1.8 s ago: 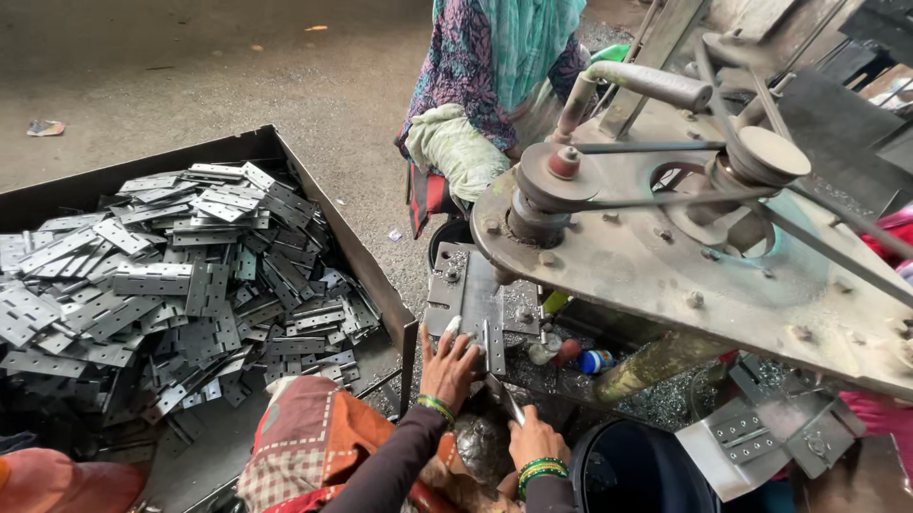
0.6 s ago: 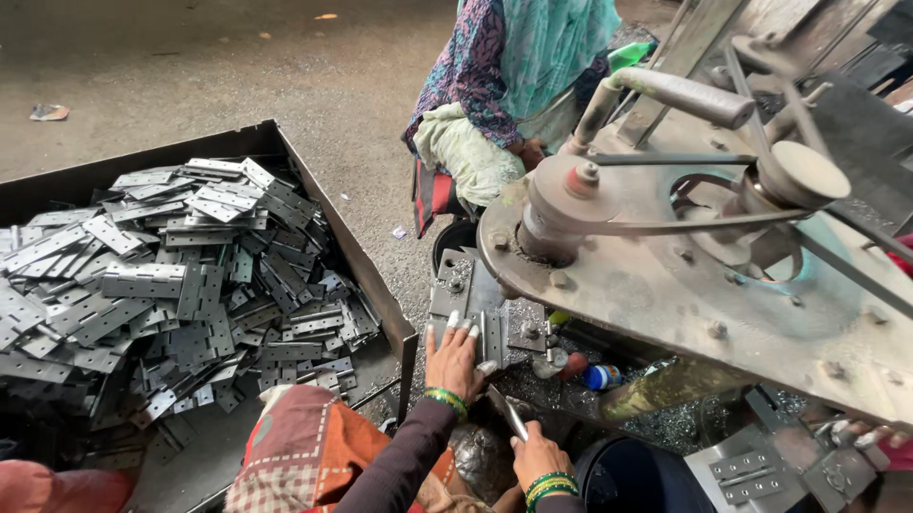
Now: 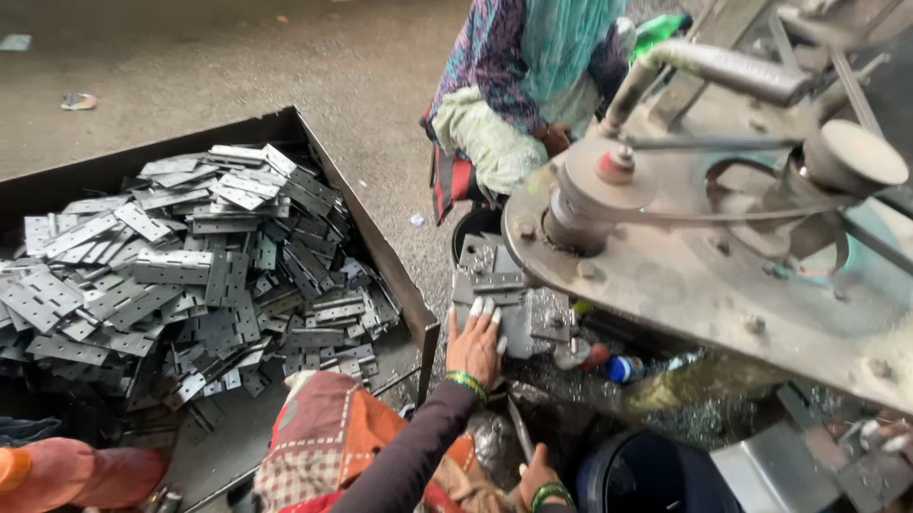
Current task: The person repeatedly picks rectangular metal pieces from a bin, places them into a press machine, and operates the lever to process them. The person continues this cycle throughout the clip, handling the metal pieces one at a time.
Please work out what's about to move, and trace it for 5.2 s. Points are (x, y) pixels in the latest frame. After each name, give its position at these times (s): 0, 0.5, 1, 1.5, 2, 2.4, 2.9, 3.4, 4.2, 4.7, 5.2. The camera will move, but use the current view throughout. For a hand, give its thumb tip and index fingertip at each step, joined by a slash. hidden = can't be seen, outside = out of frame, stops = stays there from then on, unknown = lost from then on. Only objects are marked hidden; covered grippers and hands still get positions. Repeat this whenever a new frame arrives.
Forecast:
rectangular steel hinge with holes: (488, 288) (502, 317) (504, 313) (500, 311) (502, 300) (498, 282) (504, 274) (497, 279) hidden hidden hidden
left hand: (501, 341)/(495, 309) (497, 349)/(489, 319) (513, 337)/(496, 309) (497, 340)/(496, 304) (493, 335)/(496, 307) (494, 310)/(502, 280) (503, 292)/(507, 276) (497, 317)/(501, 292) (336, 341)/(337, 335) (339, 312)/(337, 316) (340, 325)/(336, 316)
right hand: (519, 459)/(541, 438) (538, 447)/(553, 441) (535, 451)/(549, 445) (529, 456)/(545, 446) (523, 467)/(541, 447) (525, 467)/(542, 437) (522, 456)/(537, 445) (528, 453)/(542, 438) (522, 447)/(536, 428) (519, 441)/(533, 426) (511, 435)/(523, 420)

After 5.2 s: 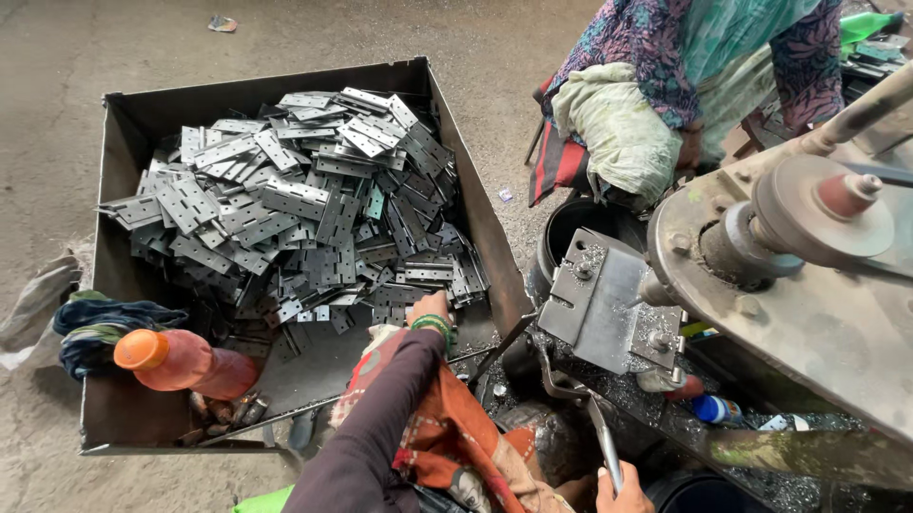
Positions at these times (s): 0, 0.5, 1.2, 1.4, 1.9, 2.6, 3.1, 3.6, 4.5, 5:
steel machine lever handle: (605, 440) (602, 438) (603, 446) (602, 448) (603, 447) (607, 464) (609, 472) (608, 467) (615, 447) (611, 448)
rectangular steel hinge with holes: (399, 295) (399, 293) (395, 292) (395, 293) (448, 287) (596, 336) (583, 334) (563, 343) (588, 352) (594, 331)
left hand: (445, 302)/(442, 291) (412, 275)/(418, 260) (409, 289)/(413, 281) (409, 290)/(412, 283) (456, 306)/(449, 293) (605, 372)/(596, 347) (601, 367)/(591, 334) (582, 362)/(572, 330) (601, 390)/(610, 348) (608, 377)/(607, 340)
right hand: (597, 462)/(612, 449) (594, 460)/(608, 447) (595, 467)/(608, 456) (594, 469)/(607, 457) (598, 474)/(609, 466) (606, 498)/(616, 492) (607, 501)/(617, 496) (607, 500)/(617, 496) (618, 477)/(632, 477) (616, 478)/(628, 480)

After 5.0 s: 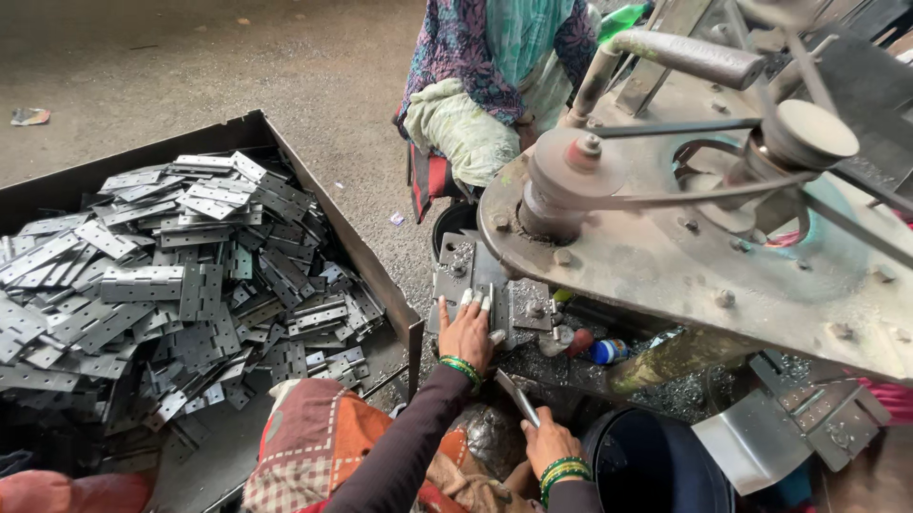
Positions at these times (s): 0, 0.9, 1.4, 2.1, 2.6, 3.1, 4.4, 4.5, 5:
steel machine lever handle: (518, 399) (509, 418) (518, 404) (511, 417) (516, 400) (517, 395) (524, 419) (525, 419) (526, 395)
rectangular steel hinge with holes: (488, 308) (488, 308) (490, 299) (488, 282) (487, 275) (488, 277) (501, 338) (491, 333) (494, 329)
left hand: (492, 338)/(483, 307) (491, 336)/(481, 307) (481, 332)/(485, 306) (479, 306)/(485, 288) (480, 300)/(487, 280) (481, 298)/(490, 290) (492, 347)/(494, 329) (496, 340)/(499, 324) (497, 360)/(484, 321)
right hand: (527, 423)/(539, 421) (516, 449)/(534, 431) (523, 443)/(542, 422) (519, 445)/(531, 437) (522, 435)/(536, 427) (526, 427)/(539, 419) (532, 450)/(543, 439) (532, 450)/(544, 441) (531, 425)/(546, 422)

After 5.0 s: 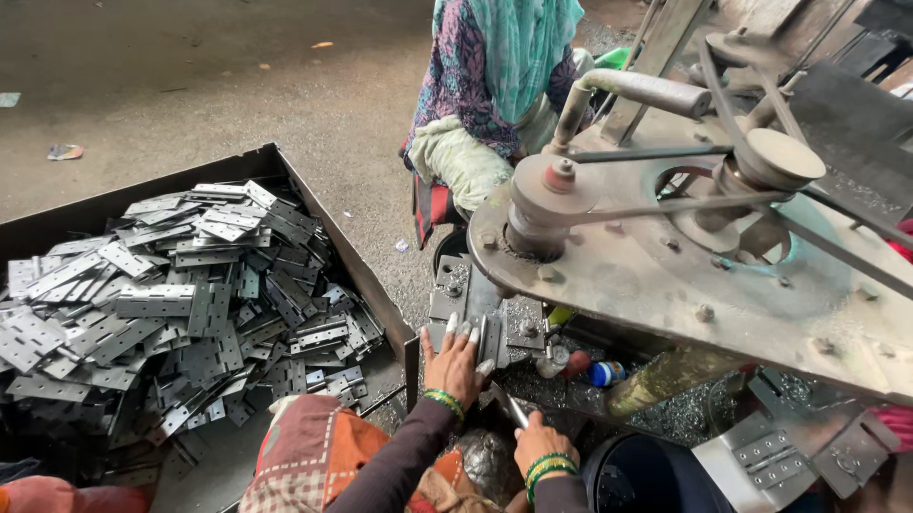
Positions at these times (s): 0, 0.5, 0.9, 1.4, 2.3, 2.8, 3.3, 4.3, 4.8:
steel machine lever handle: (514, 408) (501, 436) (501, 430) (506, 416) (498, 432) (500, 427) (505, 404) (505, 418) (503, 429)
rectangular steel hinge with holes: (481, 339) (476, 324) (476, 322) (478, 314) (473, 294) stops
left hand: (483, 369)/(471, 332) (477, 359)/(471, 329) (470, 355)/(468, 323) (465, 341)/(472, 316) (466, 322)/(472, 303) (469, 314)/(473, 304) (467, 316)/(474, 314) (465, 308)/(473, 297) (466, 324)/(477, 303)
right hand: (518, 437)/(534, 435) (502, 474)/(524, 447) (505, 461)/(521, 451) (508, 454)/(525, 443) (504, 459)/(518, 452) (506, 457)/(523, 441) (513, 432)/(529, 426) (507, 456)/(523, 437) (507, 459)/(520, 446)

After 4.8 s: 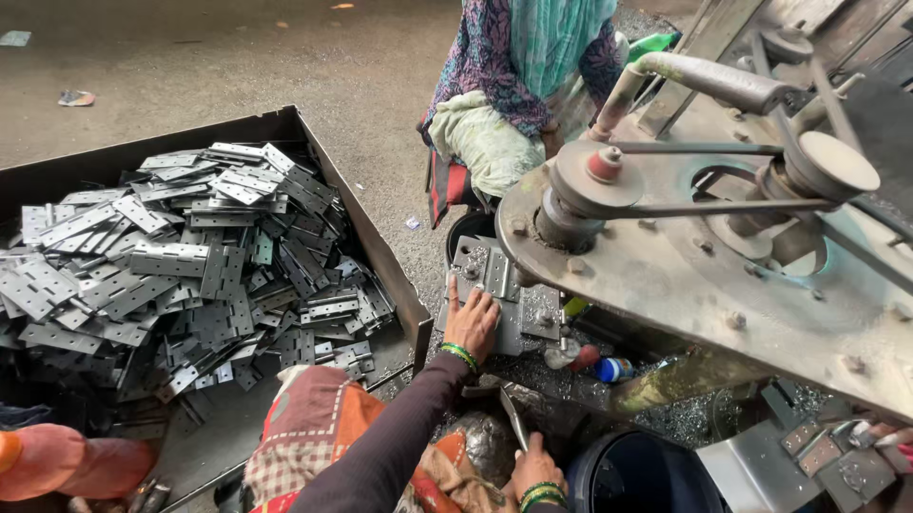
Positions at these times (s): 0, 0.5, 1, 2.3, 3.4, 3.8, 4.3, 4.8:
steel machine lever handle: (514, 419) (520, 422) (507, 403) (509, 416) (519, 443) (518, 428) (509, 423) (514, 414)
rectangular steel hinge with holes: (331, 308) (331, 308) (319, 294) (335, 301) (485, 339) (486, 333) (497, 314) (494, 316)
left hand: (487, 311)/(500, 291) (466, 374)/(477, 346) (332, 305)/(320, 268) (333, 309)/(331, 291) (491, 381)/(488, 342) (492, 369)/(477, 327) (499, 349)/(484, 308) (491, 354)/(480, 311)
right hand: (516, 450)/(529, 437) (519, 443)/(531, 427) (505, 416)/(516, 400) (506, 435)/(518, 418) (522, 468)/(532, 457) (519, 455)/(537, 442) (516, 456)/(532, 447) (513, 453)/(531, 448)

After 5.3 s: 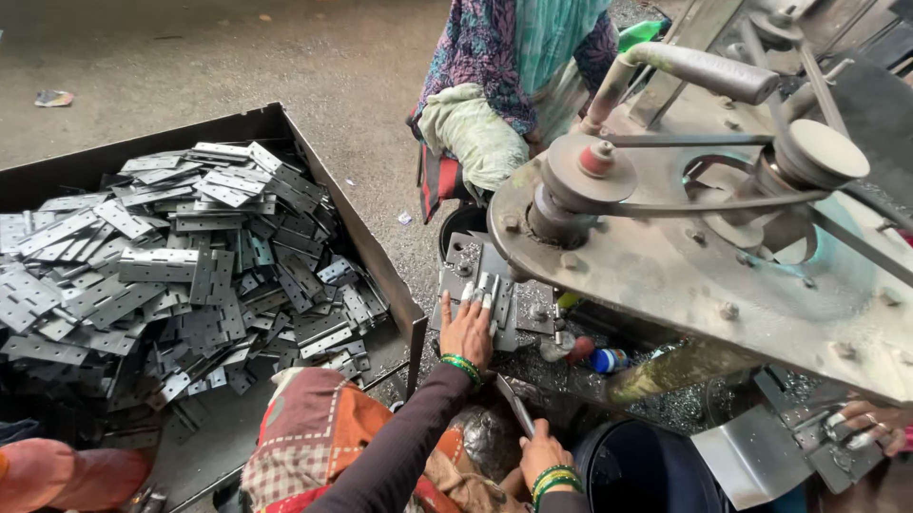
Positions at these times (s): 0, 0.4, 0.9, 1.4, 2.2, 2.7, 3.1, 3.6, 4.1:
rectangular steel hinge with holes: (492, 301) (491, 286) (489, 269) (490, 262) (492, 349) (493, 337) (485, 317) (504, 337) (491, 312)
left hand: (490, 327)/(484, 295) (485, 324)/(487, 299) (485, 300)/(490, 274) (488, 284)/(494, 265) (480, 373)/(492, 354) (487, 347)/(508, 343) (491, 333)/(484, 321) (492, 359)/(489, 322) (493, 340)/(484, 302)

